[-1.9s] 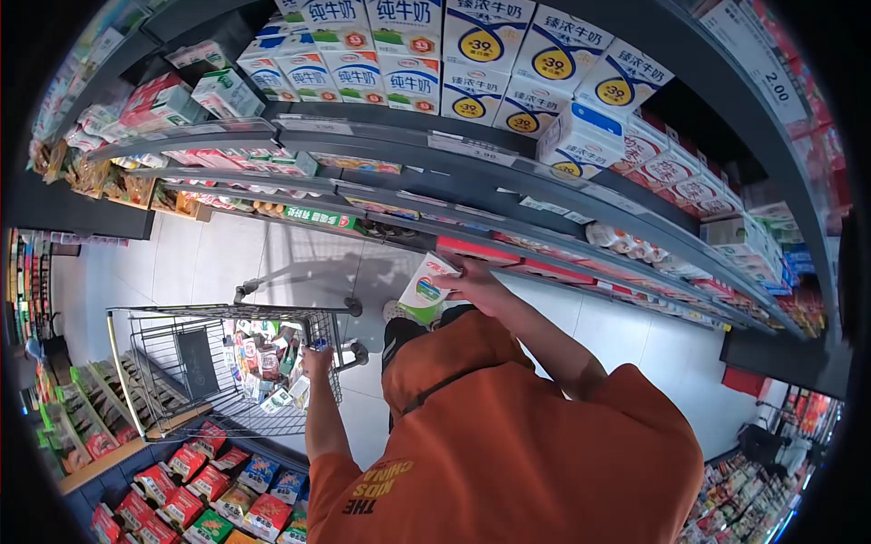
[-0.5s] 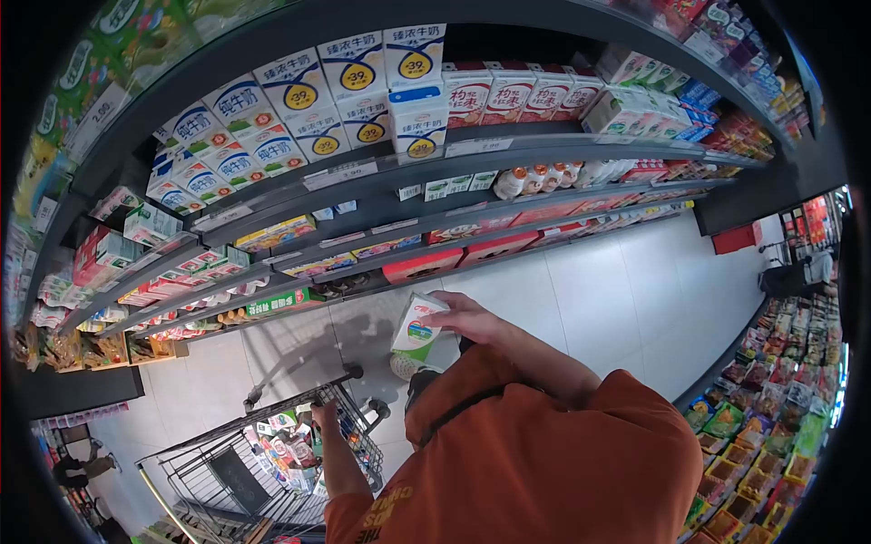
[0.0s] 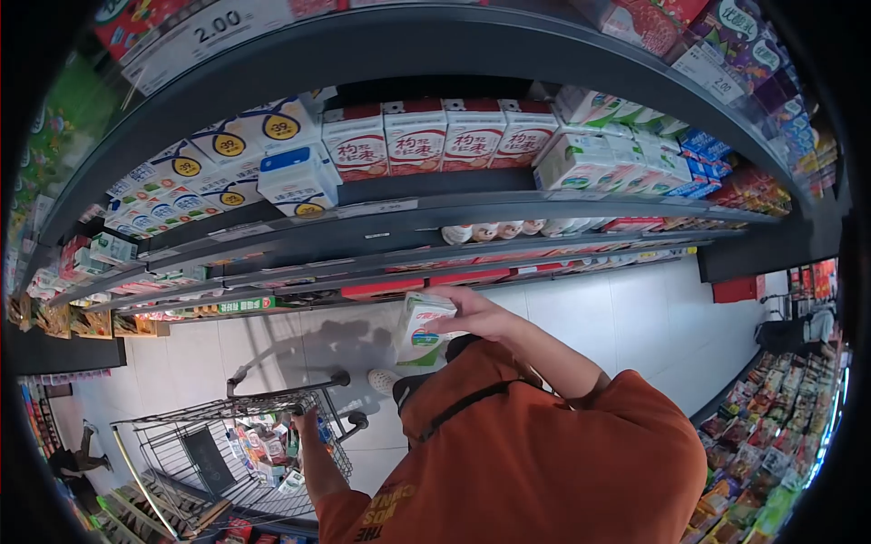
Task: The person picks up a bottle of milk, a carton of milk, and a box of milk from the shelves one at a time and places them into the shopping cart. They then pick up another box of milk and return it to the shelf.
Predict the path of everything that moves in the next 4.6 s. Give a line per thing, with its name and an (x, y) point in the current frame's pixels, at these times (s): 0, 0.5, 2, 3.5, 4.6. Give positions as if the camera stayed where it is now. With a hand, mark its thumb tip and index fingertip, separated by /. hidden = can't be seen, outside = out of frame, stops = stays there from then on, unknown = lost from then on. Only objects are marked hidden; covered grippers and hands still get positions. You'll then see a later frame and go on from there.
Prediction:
wire shopping cart: (242, 460) (270, 458) (302, 474) (352, 489) (352, 489)
white and green milk carton with heart logo: (425, 329) (627, 236) (616, 129) stops
white and green milk carton with heart logo: (615, 163) (615, 163) (615, 163) (646, 165) (616, 249)
left hand: (314, 400)/(293, 405) (348, 398)/(331, 386) (364, 373)/(348, 382) (465, 345)/(461, 330) (627, 267)/(602, 222)
right hand: (431, 333)/(414, 300) (653, 245)/(644, 194) (637, 129)/(643, 98) (652, 180)/(655, 143) (645, 253)/(642, 210)

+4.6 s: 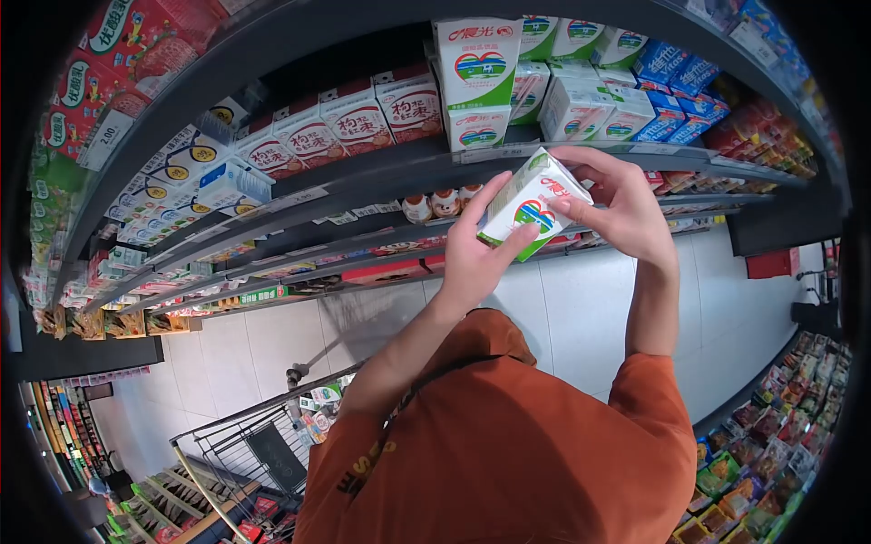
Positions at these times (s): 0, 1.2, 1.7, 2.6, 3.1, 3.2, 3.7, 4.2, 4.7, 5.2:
white and green milk carton with heart logo: (532, 208) (537, 119) stops
white and green milk carton with heart logo: (580, 113) hidden (583, 112) (630, 171) (577, 194) (576, 192) (610, 99) (588, 115) stops
left hand: (537, 228)/(510, 177) (479, 216)/(478, 193) (490, 228)/(491, 208) (507, 218)/(529, 206) (566, 218)/(544, 170) (569, 216)/(542, 168) (514, 203)/(501, 166) (486, 192)/(479, 166) (467, 117)/(435, 82) (447, 159)/(425, 126)
right hand: (559, 207)/(552, 153) (547, 111)/(529, 74) (593, 119)/(587, 73) (680, 197)/(670, 149) (646, 189)/(627, 130) (607, 201)/(602, 144) (628, 110)/(618, 61) (597, 117)/(589, 73) (504, 111)/(511, 72) (491, 195)/(495, 175)

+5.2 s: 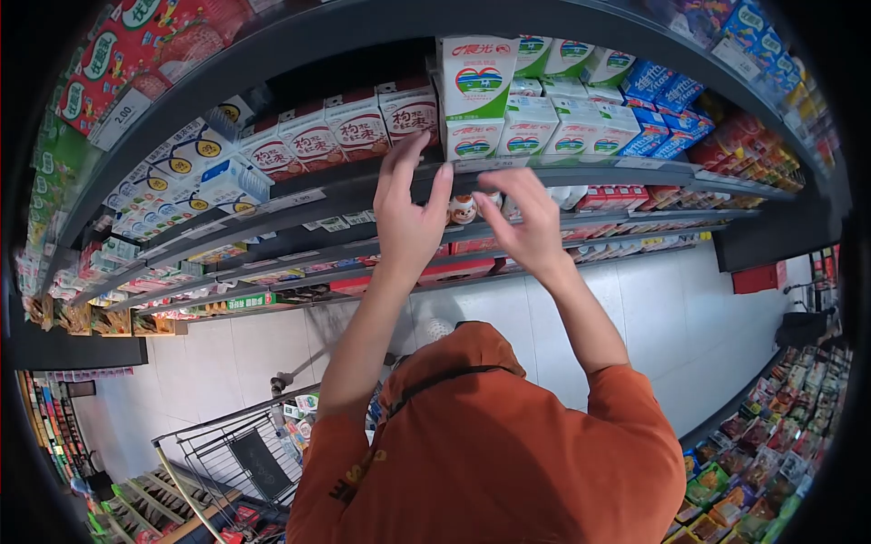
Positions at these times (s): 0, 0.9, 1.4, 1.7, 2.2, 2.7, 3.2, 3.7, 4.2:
wire shopping cart: (269, 457) (281, 453) (284, 456) (292, 455) stops
slim white and dark green milk carton: hidden hidden hidden hidden (341, 478) (341, 478) (357, 464) (314, 471) (364, 413)
left hand: (443, 166)/(425, 134) (381, 395)/(350, 395) (374, 401)/(356, 396) (385, 432)/(362, 430) (378, 474)/(355, 492) (359, 479)/(339, 493) (360, 441)/(349, 448) (329, 470)/(320, 471) (368, 438)/(341, 423)
right hand: (482, 201)/(488, 182) (404, 282)/(399, 268) (406, 327)/(401, 312) (388, 364)/(384, 350) (382, 410)/(362, 413) (387, 415)/(367, 414) (446, 361)/(443, 349) (396, 387)/(394, 377) (364, 404)/(365, 393)

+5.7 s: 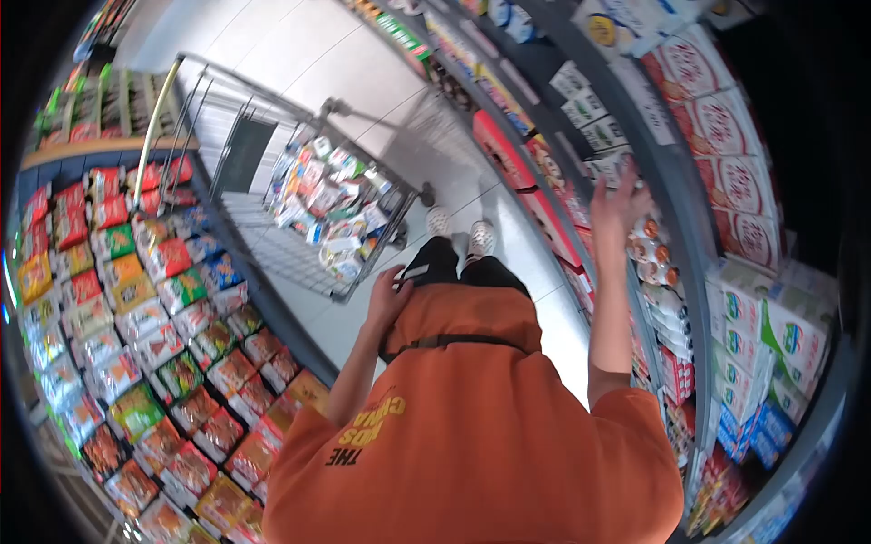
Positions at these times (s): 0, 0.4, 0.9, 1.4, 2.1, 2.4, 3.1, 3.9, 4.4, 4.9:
white and green milk carton with heart logo: hidden hidden hidden (296, 208) (276, 202) (372, 188) (426, 190) (426, 185) (495, 237) (648, 362)
left hand: (410, 281)/(404, 264) (401, 284)/(394, 270) (331, 231)/(321, 230) (301, 206)/(310, 217) (282, 218)/(278, 211) (355, 220)/(359, 170) (420, 217)/(422, 167) (424, 212)/(414, 153) (466, 261)/(475, 184) (393, 182)/(365, 155)
right hand: (610, 176)/(632, 156) (557, 212)/(567, 192) (547, 237)/(553, 224) (505, 251)/(508, 242) (460, 231)/(463, 224) (410, 179)/(415, 162) (446, 192)/(455, 174) (444, 184)/(461, 160) (529, 247)/(548, 218) (657, 381)/(697, 352)

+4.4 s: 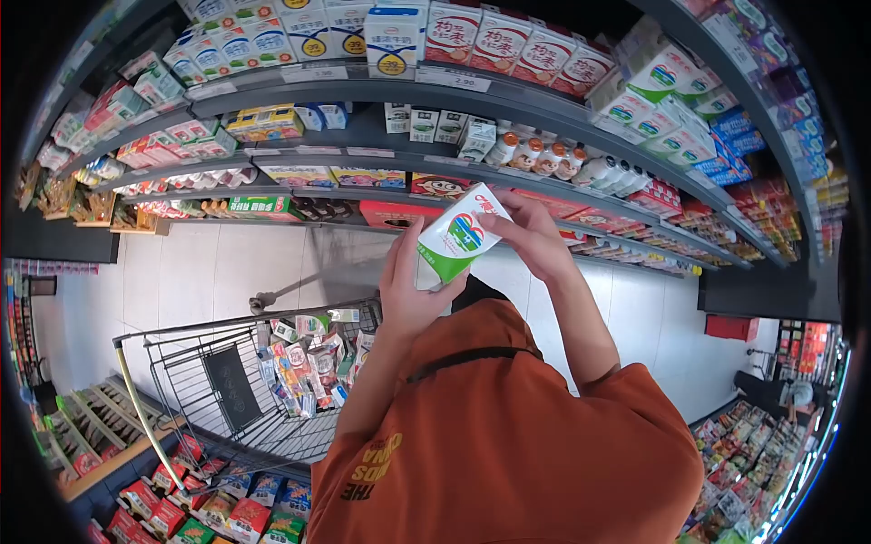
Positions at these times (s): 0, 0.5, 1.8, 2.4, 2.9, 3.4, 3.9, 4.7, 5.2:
wire shopping cart: (259, 378) (259, 378) (295, 382) (300, 384) (290, 386) stops
white and green milk carton with heart logo: (461, 235) (605, 192) (695, 95) stops
white and green milk carton with heart logo: (312, 324) (312, 324) (312, 324) (312, 324) (312, 324) (327, 332) (325, 338) (576, 224) (660, 215)
left hand: (462, 270)/(420, 218) (359, 299)/(323, 300) (408, 304)/(380, 312) (420, 313)/(388, 316) (386, 324)/(374, 330) (355, 320)/(340, 317) (338, 324)/(324, 329) (570, 260)/(539, 219) (635, 245)/(642, 206)
right hand: (484, 220)/(475, 198) (629, 193)/(627, 154) (705, 87)/(707, 75) (679, 148)/(688, 137) (505, 207)/(502, 198) (476, 228)/(474, 223) (480, 236)/(479, 227) (577, 230)/(559, 220) (660, 219)/(646, 198)

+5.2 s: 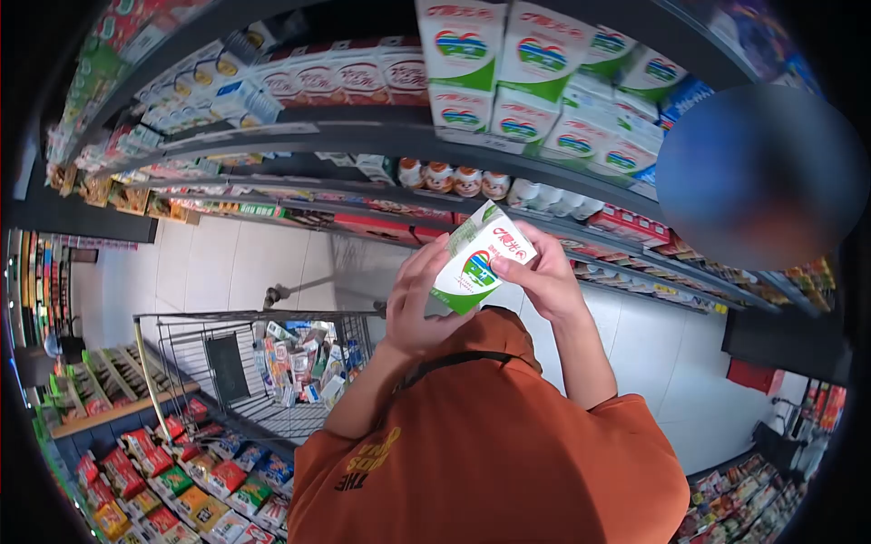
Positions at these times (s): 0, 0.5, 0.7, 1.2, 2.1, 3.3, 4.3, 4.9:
white and green milk carton with heart logo: (482, 260) (586, 209) (669, 133) (613, 76) (616, 84) stops
white and green milk carton with heart logo: hidden hidden hidden hidden hidden (258, 336) (546, 243) (672, 115)
left hand: (471, 295)/(445, 249) (529, 271)/(505, 208) (505, 268)/(496, 222) (453, 280)/(448, 252) (336, 324)/(328, 312) (261, 350)/(256, 339) (519, 287)/(505, 219) (505, 301)/(505, 272)
right hand: (496, 264)/(489, 233) (597, 232)/(623, 176) (662, 156)/(711, 115) (622, 79)/(648, 45) (354, 201)/(354, 195) (290, 295)/(286, 287) (558, 260)/(570, 206) (683, 118)/(697, 91)

